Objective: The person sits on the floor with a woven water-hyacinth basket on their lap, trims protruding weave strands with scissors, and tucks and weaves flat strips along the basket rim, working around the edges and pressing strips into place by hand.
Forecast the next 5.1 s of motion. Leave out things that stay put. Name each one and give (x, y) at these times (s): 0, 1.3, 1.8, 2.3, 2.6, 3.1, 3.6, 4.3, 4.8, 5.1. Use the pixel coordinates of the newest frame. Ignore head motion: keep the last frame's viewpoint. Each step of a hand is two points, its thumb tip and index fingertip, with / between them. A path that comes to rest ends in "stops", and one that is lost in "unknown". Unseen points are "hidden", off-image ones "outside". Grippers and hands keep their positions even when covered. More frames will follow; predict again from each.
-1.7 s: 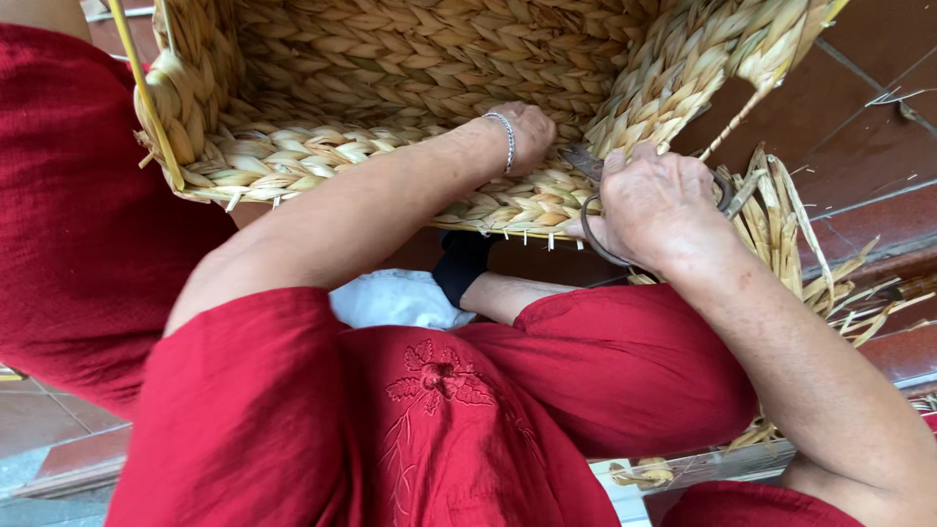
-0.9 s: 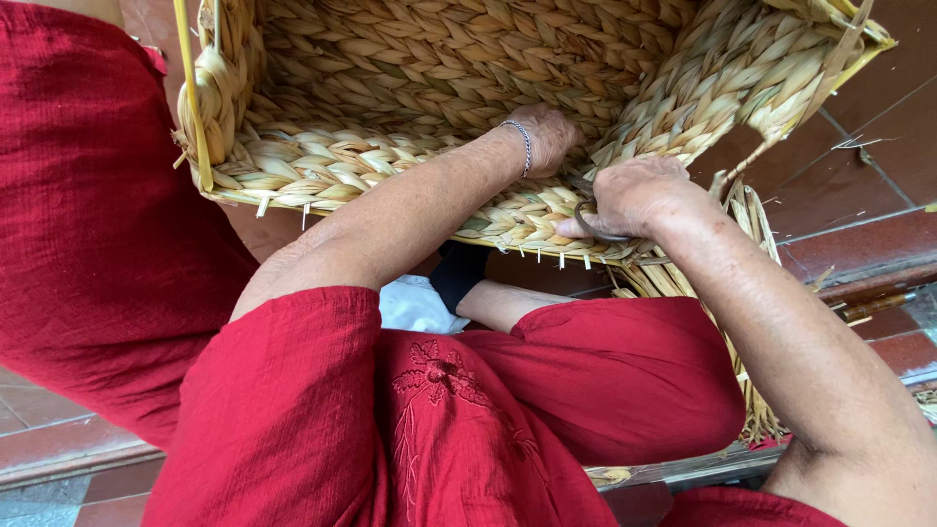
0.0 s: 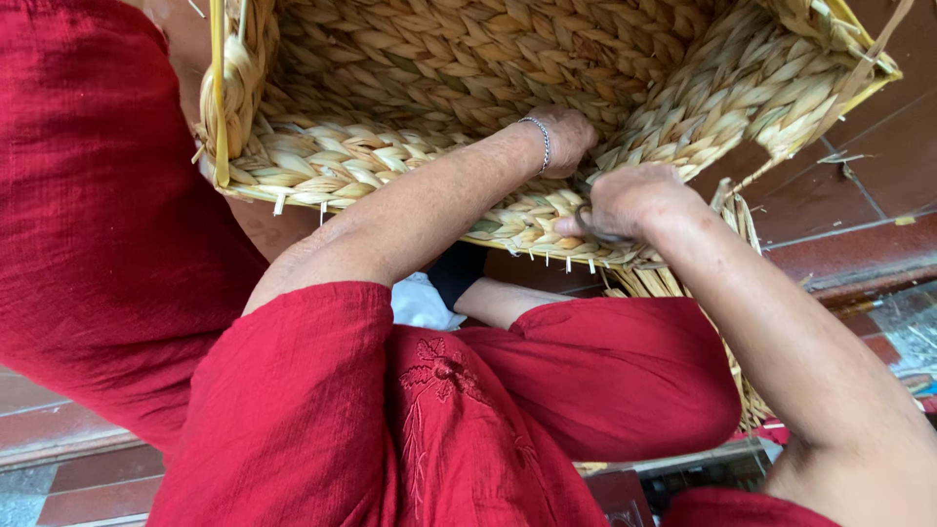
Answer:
large woven basket: (498, 102) (488, 128) (503, 91) (563, 262) (466, 189) (474, 162) (608, 333) (608, 463) outside outside
metal scissors: (590, 217) (792, 209) (791, 190) hidden hidden hidden hidden hidden hidden hidden
short flat hyacinth strip: (864, 66) (864, 66) (864, 66) (864, 66) (864, 66) (864, 66) (864, 66) (864, 66) (864, 66) (314, 138)
left hand: (560, 163)/(578, 154) outside outside (469, 260)/(488, 240) (462, 231)/(473, 224) (504, 247)/(523, 239) (586, 334)/(597, 308) (377, 335)/(385, 324) outside outside
right hand: (554, 231)/(613, 212) (755, 210)/(764, 192) (828, 163)/(813, 141) unknown

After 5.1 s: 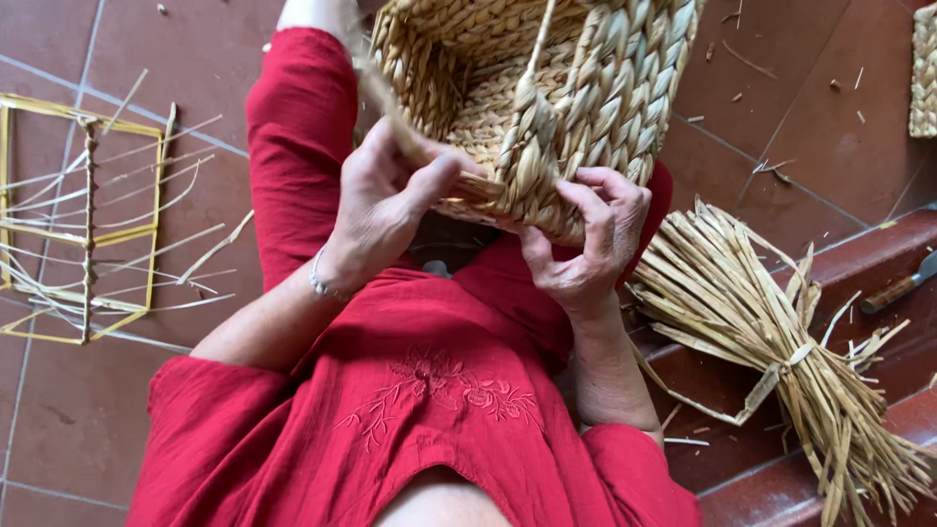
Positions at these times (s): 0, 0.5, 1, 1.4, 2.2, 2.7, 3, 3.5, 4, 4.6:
large woven basket: (527, 102) (520, 141) (545, 97) (566, 53) (562, 61) (563, 67) (566, 63) (571, 55) (591, 56) (584, 42)
short flat hyacinth strip: (403, 129) (399, 142) (538, 49) outside outside outside (589, 11) (624, 147) (599, 135) (602, 157)
left hand: (451, 162)/(444, 149) (415, 154)/(425, 139) (490, 21)/(477, 17) outside (610, 57)/(612, 29) (614, 59)/(619, 36) (610, 73)/(618, 60) (611, 98)/(621, 40) (607, 103)/(620, 79) (607, 119)/(623, 90)
right hand: (522, 221)/(566, 187) (468, 261)/(520, 217) (578, 133)/(619, 93) (620, 71)/(668, 27) (623, 87)/(674, 80) (623, 87)/(645, 95) (608, 97)/(644, 100) (672, 178)/(688, 196) (644, 183)/(634, 168) (649, 187)/(617, 230)

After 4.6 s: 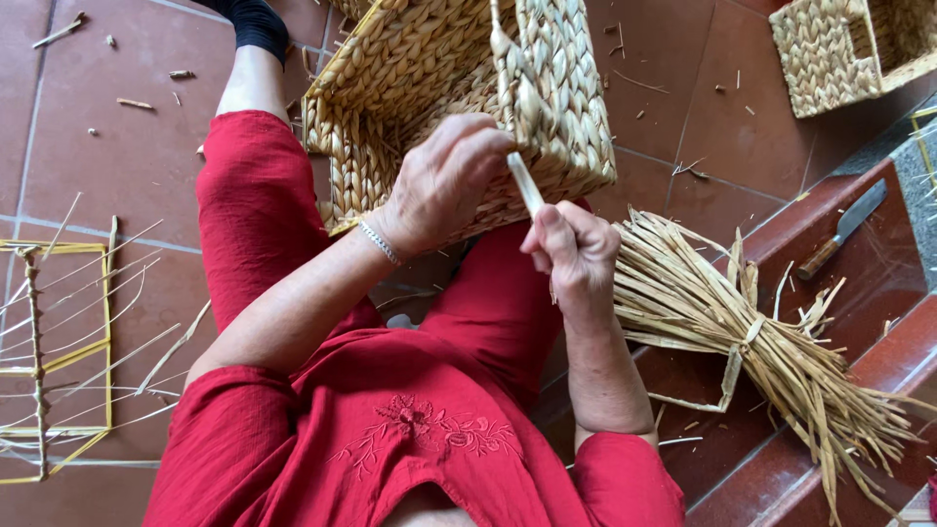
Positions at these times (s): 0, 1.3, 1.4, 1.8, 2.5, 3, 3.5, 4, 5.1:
large woven basket: (461, 102) (470, 85) (474, 89) (477, 90) (471, 82) (468, 79) (471, 75) (476, 76) (461, 71)
short flat hyacinth strip: (527, 187) (498, 31) (499, 33) (506, 50) (516, 46) (517, 51) (552, 139) (535, 112) (542, 142)
left hand: (499, 159)/(501, 135) (477, 10)/outside (488, 12)/(492, 4) (508, 56)/(513, 44) (524, 69)/(530, 35) (522, 70)/(528, 31) (511, 106)/(518, 64) (508, 96)/(506, 78) (503, 123)/(539, 82)
right hand: (546, 207)/(533, 249) (542, 94)/(564, 46) (537, 95)/(570, 45) (534, 93)/(573, 81) (528, 93)/(550, 77) (535, 86)/(541, 88) (580, 177)/(587, 180) (527, 132)/(538, 158) (590, 76)/(582, 53)

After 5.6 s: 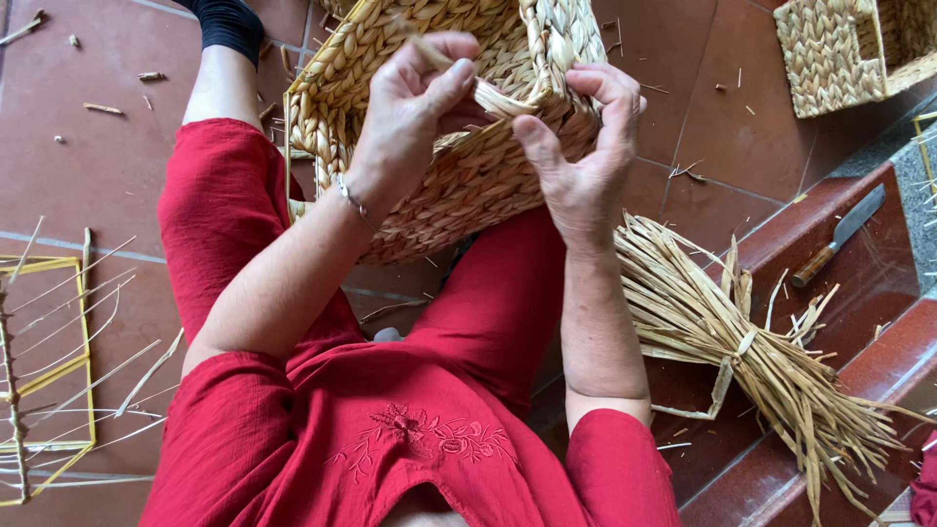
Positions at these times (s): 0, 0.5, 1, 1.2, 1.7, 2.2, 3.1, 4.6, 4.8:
short flat hyacinth strip: (468, 81) (489, 74) (497, 81) (495, 82) (500, 88) (504, 87) (518, 172) (484, 91) (486, 102)
left hand: (465, 66)/(465, 39) (456, 65)/(467, 21) (478, 63)/(490, 57) (479, 68)/(485, 60) (490, 110)/(498, 71) (499, 99)/(520, 58) (504, 129)/(508, 112) (477, 94)/(487, 68) (467, 101)/(490, 87)
right hand: (518, 120)/(573, 83) (510, 120)/(575, 79) (515, 122)/(575, 79) (508, 124)/(575, 81) (506, 129)/(553, 119) (499, 126)/(521, 128) (544, 188)/(536, 192) (505, 131)/(558, 73) (509, 137)/(557, 76)

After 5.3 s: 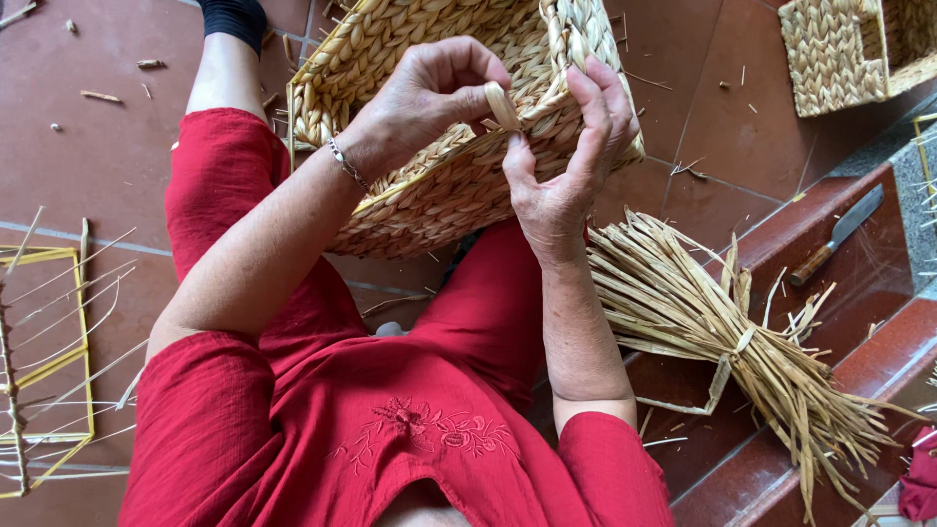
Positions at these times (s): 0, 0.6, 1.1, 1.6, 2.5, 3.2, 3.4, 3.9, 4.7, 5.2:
large woven basket: (461, 124) (457, 77) (466, 107) (457, 128) (460, 107) (465, 168) (455, 177) (440, 184) (408, 210) (433, 212)
short flat hyacinth strip: (501, 105) (488, 97) (490, 107) (495, 110) (512, 146) (541, 163) (518, 162) (490, 174) stops
long bent hyacinth strip: (709, 410) (709, 410) (709, 410) (709, 410) (709, 410) (709, 410) (709, 410) (709, 410) (709, 410) (637, 430)
left hand: (498, 95)/(503, 84) (496, 100)/(504, 88) (495, 117)/(500, 109) (502, 107)/(516, 80) (462, 164)/(466, 131) (479, 211)/(477, 201) (464, 212)/(463, 202) (434, 194)/(440, 198) (409, 172)/(399, 191) (401, 190)/(404, 181)
right hand: (517, 131)/(573, 78) (519, 129)/(573, 70) (518, 130)/(568, 93) (497, 131)/(524, 133) (553, 157)/(611, 134) (529, 168)/(548, 187) (504, 180)/(521, 205) (459, 239)/(477, 258) (505, 367)/(507, 374) (561, 372)/(558, 373)

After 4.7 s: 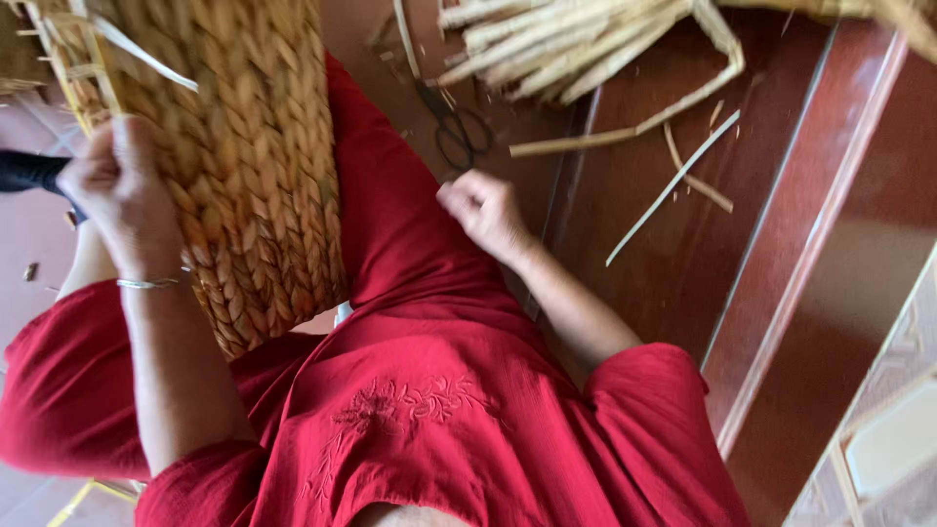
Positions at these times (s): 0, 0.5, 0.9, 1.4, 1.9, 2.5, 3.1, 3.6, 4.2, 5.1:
large woven basket: (212, 154) (210, 134) (191, 117) (191, 117) (204, 106) (198, 101) (187, 104) (191, 104) (190, 96) (175, 105)
long bent hyacinth strip: (688, 100) (681, 115) (507, 137) (72, 79) outside outside outside outside outside outside
left hand: (128, 126)/(154, 151) (113, 153)/(102, 142) (317, 195)/(287, 158) (205, 118)/(182, 93) outside outside outside outside outside outside
right hand: (445, 195)/(453, 199) (535, 141)/(532, 146) (343, 186)/(335, 140) (253, 84)/(251, 79) outside outside outside outside outside outside

